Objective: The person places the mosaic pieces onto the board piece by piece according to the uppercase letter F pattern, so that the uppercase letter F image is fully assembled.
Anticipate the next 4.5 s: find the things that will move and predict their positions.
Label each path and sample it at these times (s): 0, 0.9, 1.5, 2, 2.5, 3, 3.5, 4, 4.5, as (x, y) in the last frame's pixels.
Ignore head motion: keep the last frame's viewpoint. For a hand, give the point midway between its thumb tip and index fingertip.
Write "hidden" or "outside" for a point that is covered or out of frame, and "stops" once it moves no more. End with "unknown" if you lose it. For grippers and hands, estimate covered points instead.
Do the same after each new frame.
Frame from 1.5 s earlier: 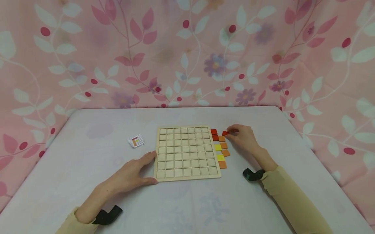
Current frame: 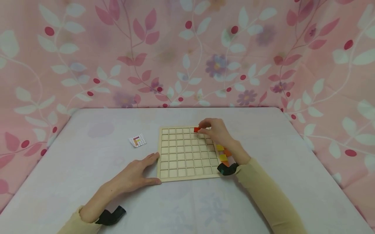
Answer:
right hand: (197, 130) (194, 135) (194, 135) (194, 135) (207, 128) (221, 131) (220, 136) stops

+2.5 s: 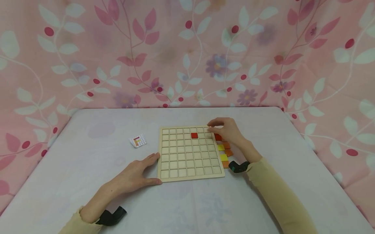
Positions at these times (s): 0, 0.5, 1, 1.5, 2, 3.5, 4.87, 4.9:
red square mosaic tile: (218, 138) (218, 138) (218, 138) (218, 138) (218, 138) (216, 133) (188, 133) (188, 133)
right hand: (207, 128) (222, 131) (221, 136) (219, 138) (219, 138) (218, 134) (188, 133) (188, 133)

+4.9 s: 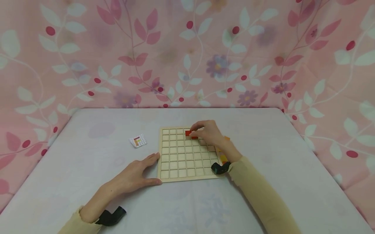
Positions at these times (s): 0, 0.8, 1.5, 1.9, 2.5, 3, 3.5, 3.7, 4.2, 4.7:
right hand: (189, 133) (187, 136) (187, 136) (187, 136) (207, 125) (216, 128) (218, 130) stops

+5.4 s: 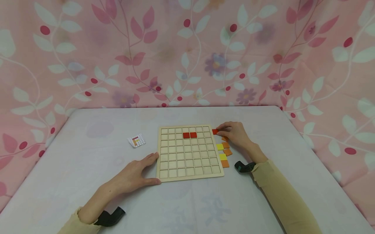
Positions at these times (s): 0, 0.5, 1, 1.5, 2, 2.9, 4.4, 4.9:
red square mosaic tile: (215, 131) (215, 131) (215, 131) (210, 129) (198, 129) (184, 131) (179, 136) (179, 136)
right hand: (216, 132) (216, 131) (216, 130) (212, 129) (199, 128) (185, 131) (179, 135) (179, 136)

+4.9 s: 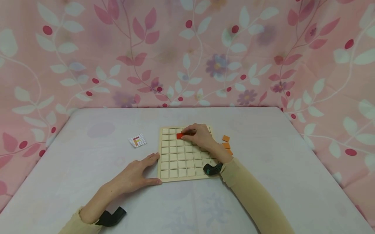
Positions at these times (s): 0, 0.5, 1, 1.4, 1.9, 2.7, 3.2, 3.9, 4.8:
right hand: (180, 136) (180, 135) (185, 130) (208, 128) (224, 131) (227, 138) stops

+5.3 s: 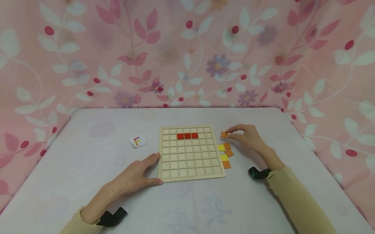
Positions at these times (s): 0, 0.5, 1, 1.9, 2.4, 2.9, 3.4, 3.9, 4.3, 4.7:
orange square mosaic tile: (224, 135) (208, 134) (187, 136) (182, 140) stops
right hand: (226, 135) (209, 134) (188, 136) (181, 141) (181, 142) (181, 143) (182, 141) (200, 135) (217, 137) (231, 141)

